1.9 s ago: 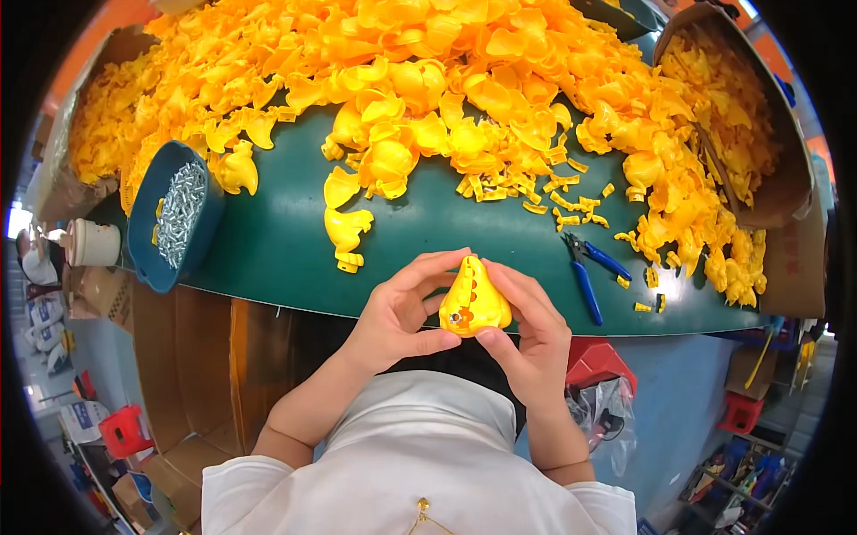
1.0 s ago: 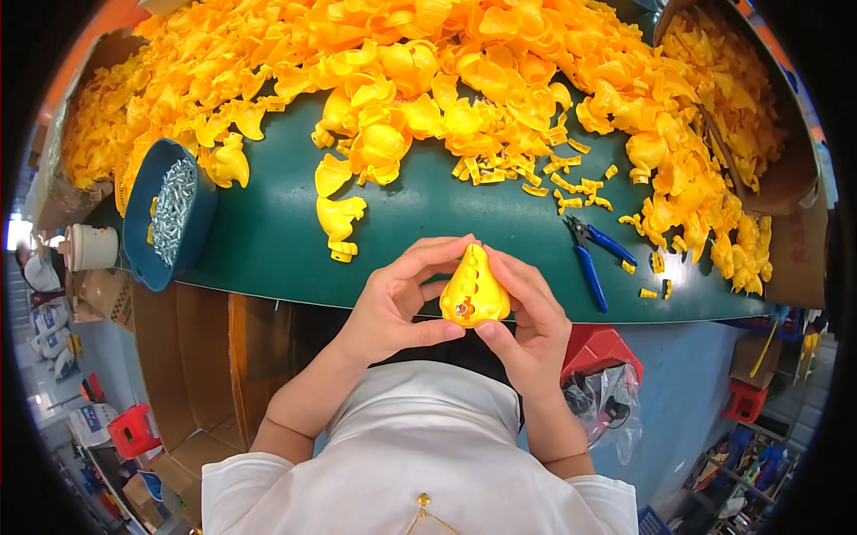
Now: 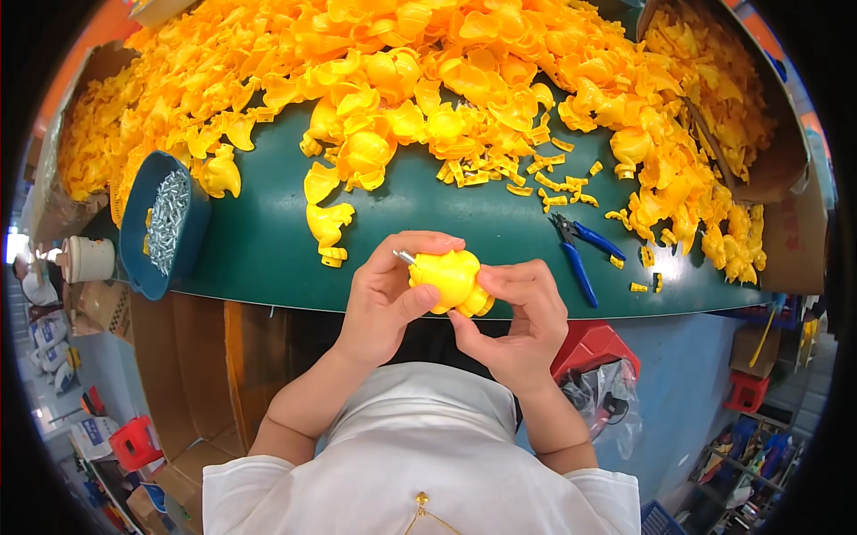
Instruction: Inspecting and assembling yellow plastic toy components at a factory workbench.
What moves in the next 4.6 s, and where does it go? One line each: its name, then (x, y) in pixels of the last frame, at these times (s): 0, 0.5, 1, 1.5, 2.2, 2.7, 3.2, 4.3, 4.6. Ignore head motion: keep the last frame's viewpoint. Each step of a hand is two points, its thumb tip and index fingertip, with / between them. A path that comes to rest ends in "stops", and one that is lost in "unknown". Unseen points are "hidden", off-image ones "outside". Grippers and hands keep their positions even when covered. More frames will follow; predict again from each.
assembled yellow toy head with metal pin: (449, 281) (415, 286) (412, 275) (400, 299) (200, 332) hidden hidden hidden hidden
yellow toothed shell half with hinge tab: (328, 226) (328, 226) (328, 226) (328, 226) (328, 226) (359, 212) (374, 234) (427, 260) (423, 260)
small yellow plastic clip: hidden hidden hidden hidden hidden hidden (489, 217) (436, 252) (433, 253)
left hand: (436, 294)/(443, 243) (316, 231)/(417, 260) (399, 311)/(392, 249) (407, 323)/(397, 294) (184, 316)/(188, 324) (362, 236)/(356, 202) (351, 250)/(333, 215) (425, 298)/(434, 277) (419, 302)/(431, 276)
right hand: (455, 313)/(478, 277) (420, 322)/(442, 290) (430, 304)/(451, 242) (404, 331)/(416, 299) (410, 277)/(401, 263) (481, 231)/(479, 218) (513, 216)/(503, 203) (449, 263)/(443, 246) (457, 288)/(435, 255)

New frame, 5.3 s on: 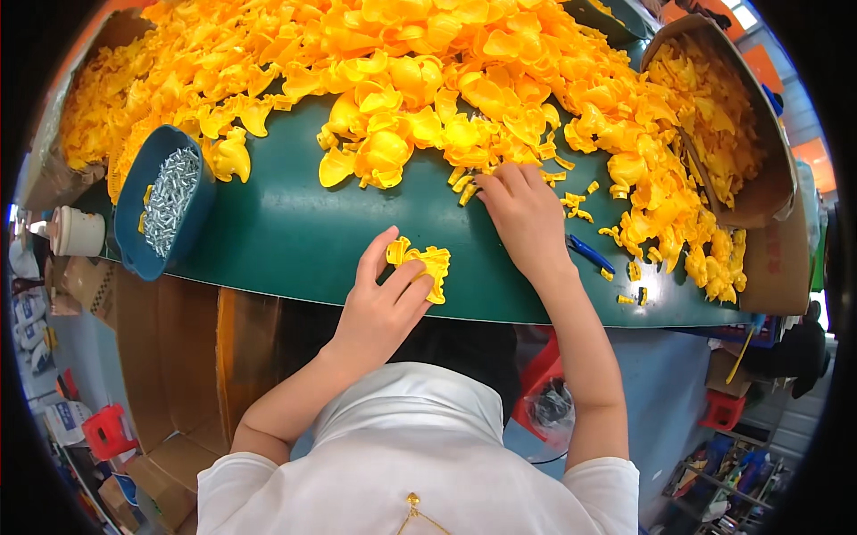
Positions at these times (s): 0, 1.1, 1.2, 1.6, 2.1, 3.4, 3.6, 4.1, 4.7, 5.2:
yellow toothed shell half with hinge tab: (424, 267) (429, 272) (430, 272) (425, 269) (435, 279) (428, 275) (427, 275) (428, 273) (435, 270) (428, 285)
small curved yellow plastic insert: hidden hidden hidden hidden hidden (444, 260) (441, 260) (434, 258) (438, 256) (432, 276)
left hand: (419, 300)/(426, 284) (445, 314)/(436, 284) (445, 315)/(436, 283) (440, 311)/(429, 286) (447, 319)/(438, 293) (446, 323)/(437, 296) (444, 326)/(435, 298) (445, 321)/(434, 298) (445, 316)/(433, 295) (448, 325)/(410, 257)
right hand: (491, 197)/(491, 188) (468, 266)/(468, 258) (465, 263)/(469, 255) (473, 223)/(476, 225) (471, 136)/(458, 113) (452, 265)/(451, 252) (448, 262)/(447, 251) (447, 261)/(448, 252) (462, 274)/(445, 246) (449, 282)/(436, 258)

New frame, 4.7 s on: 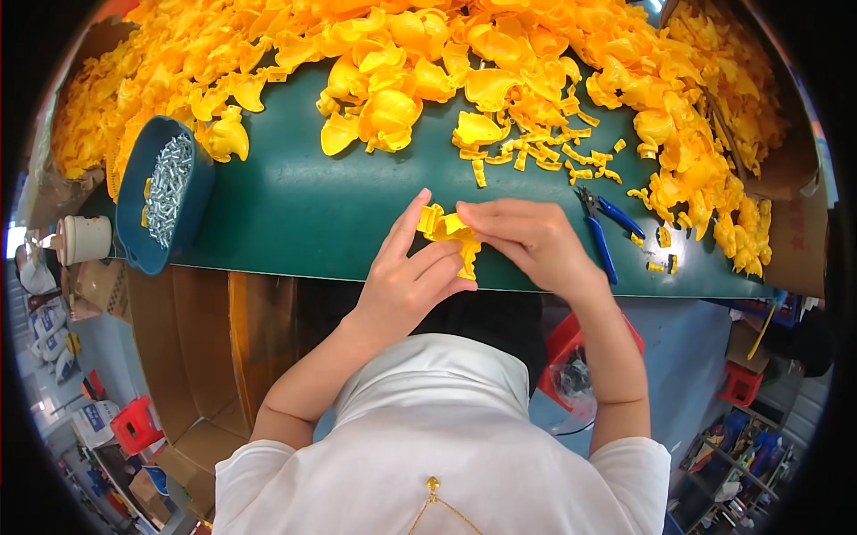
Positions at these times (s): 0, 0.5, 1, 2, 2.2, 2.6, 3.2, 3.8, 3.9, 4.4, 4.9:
yellow toothed shell half with hinge tab: (453, 238) (447, 255) (458, 249) (454, 248) (453, 249) (460, 249) (462, 252) (468, 250) (465, 250) (471, 282) (484, 277)
silver metal spring pin: hidden hidden (496, 247) hidden hidden (500, 260) (500, 264) hidden hidden hidden (507, 237)
small curved yellow plastic insert: (455, 223) (449, 245) (510, 206) (471, 232) (471, 231) (464, 231) (470, 239) (476, 239) (474, 239) (483, 263) (477, 256)
left hand: (466, 287)/(452, 266) (469, 297)/(424, 226) (465, 289)/(454, 270) (467, 302)/(470, 263) (466, 302)/(468, 263) (466, 302)/(468, 265) (465, 307)/(469, 270) (470, 309)/(471, 271) (470, 308)/(471, 271) (390, 228)/(468, 251) (438, 247)/(494, 255)
right hand: (482, 241)/(462, 212) (468, 251)/(453, 225) (520, 212)/(514, 194) (478, 236)/(481, 225) (477, 236)/(477, 220) (489, 252)/(469, 223) (492, 254)/(477, 225) (494, 261)/(477, 233) (495, 258)/(480, 227) (505, 279)/(478, 245) (533, 244)/(525, 229)

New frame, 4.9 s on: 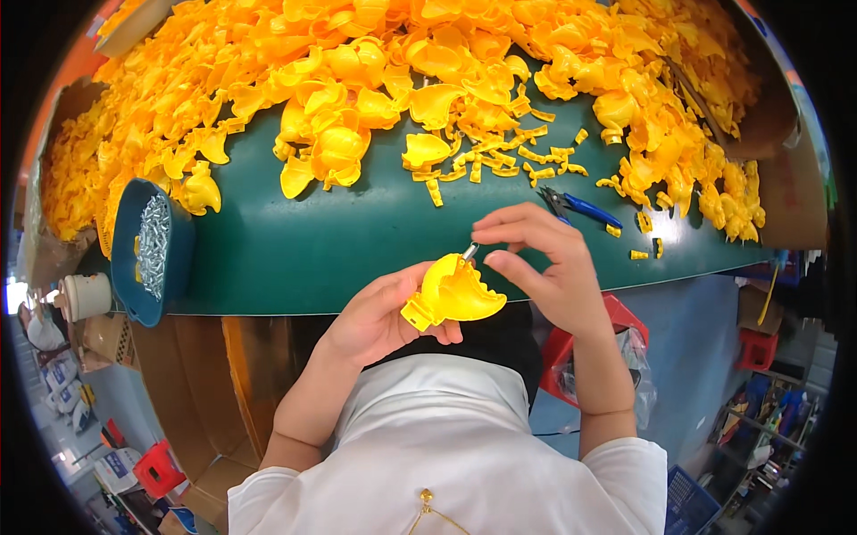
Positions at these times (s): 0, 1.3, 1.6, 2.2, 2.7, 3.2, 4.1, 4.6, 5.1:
yellow toothed shell half with hinge tab: (453, 294) (437, 296) (449, 297) (460, 310) (436, 280) (433, 274) (445, 266) (447, 266) (452, 263)
silver metal spring pin: (470, 251) (427, 246) (434, 255) (447, 276) (410, 271) (397, 259) (416, 252) (421, 260) (424, 237)
left hand: (400, 272)/(461, 270) (384, 268)/(441, 263) (410, 290)/(442, 262) (442, 318)/(459, 280) (427, 312)/(423, 252) (418, 292)/(435, 230) (402, 253)/(448, 230) (408, 263)/(450, 230) (409, 243)/(449, 229)
right hand: (495, 254)/(485, 241) (501, 244)/(499, 205) (491, 251)/(485, 216) (449, 276)/(440, 270) (484, 256)/(499, 208) (506, 250)/(513, 203) (460, 303)/(456, 269) (466, 307)/(459, 280) (471, 287)/(466, 244)

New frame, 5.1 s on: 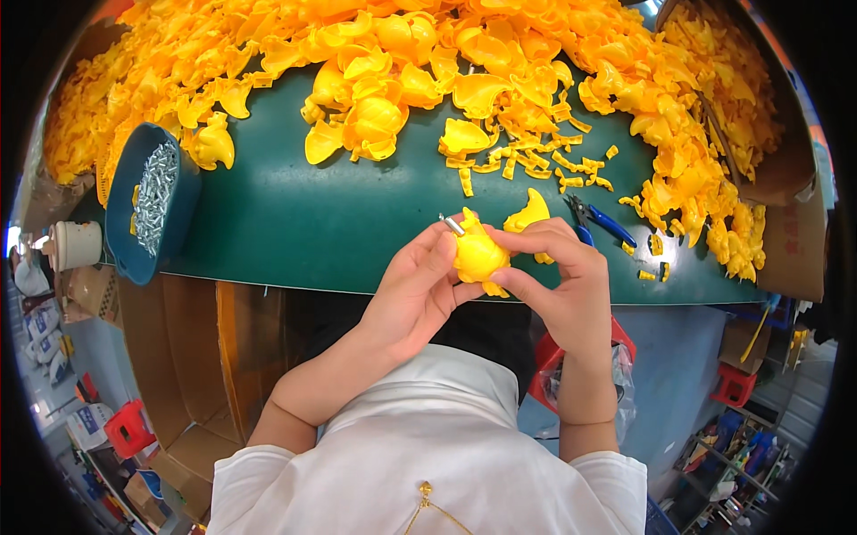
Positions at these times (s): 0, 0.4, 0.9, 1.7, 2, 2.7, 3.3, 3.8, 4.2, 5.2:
yellow toothed shell half with hinge tab: (478, 255) (500, 254) (529, 239) (479, 260) (479, 295) (457, 296) (469, 289) (493, 283) (479, 275) (469, 261)
silver metal spring pin: (453, 225) (474, 217) (505, 199) hidden hidden hidden hidden hidden (455, 234) (453, 269)
small curved yellow plastic insert: hidden hidden hidden (482, 252) (483, 270) (455, 276) (469, 261) (483, 264) hidden hidden
matching yellow toothed shell half: (529, 219) (529, 219) (529, 219) (529, 219) (529, 219) (529, 219) (529, 219) (529, 219) (529, 219) (493, 263)
left hand: (438, 229)/(476, 221) (454, 225)/(482, 211) (494, 205)/(510, 204) (445, 207)/(499, 240) (426, 262)/(496, 271) (400, 281)/(483, 260) (402, 255)/(487, 252) (425, 248)/(503, 240) (441, 263)/(465, 240) (457, 296)/(446, 262)
right hand: (494, 282)/(497, 238) (512, 277)/(519, 229) (545, 274)/(559, 209) (509, 258)/(484, 236) (512, 264)/(487, 243) (484, 275)/(475, 257) (498, 285)/(480, 249) (505, 267)/(484, 242) (537, 242)/(555, 202) (470, 302)/(494, 234)

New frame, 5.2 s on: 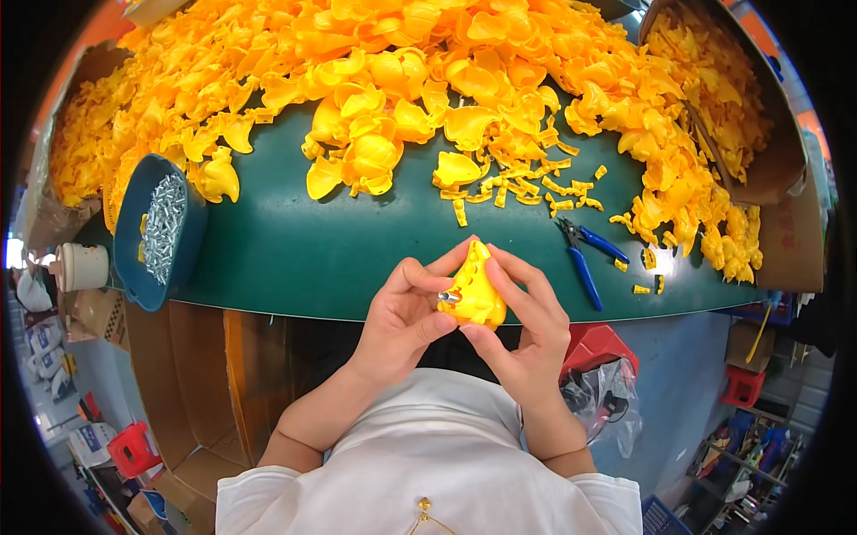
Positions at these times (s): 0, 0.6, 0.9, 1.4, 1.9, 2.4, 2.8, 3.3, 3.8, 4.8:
silver metal spring pin: (447, 297) (464, 316) (470, 317) (475, 325) (468, 297) (458, 250) (466, 243) (471, 292) (477, 328) (420, 261)
matching yellow toothed shell half: (485, 290) (498, 298) (503, 293) (500, 300) (495, 284) (490, 286) (497, 287) (493, 283) (496, 300) (474, 274)
left hand: (452, 322)/(441, 291) (465, 340)/(454, 291) (470, 339)/(458, 251) (468, 345)/(470, 262) (463, 326)/(465, 249) (451, 276)/(464, 243) (458, 286)/(469, 241) (482, 326)/(455, 224) (485, 352)/(470, 238) (454, 279)/(452, 229)
right hand: (465, 327)/(485, 262) (491, 344)/(487, 274) (494, 341)/(493, 267) (491, 346)/(488, 272) (483, 330)/(482, 262) (491, 292)/(473, 241) (511, 278)/(478, 236) (506, 306)/(488, 260) (483, 351)/(486, 283) (461, 318)/(479, 252)

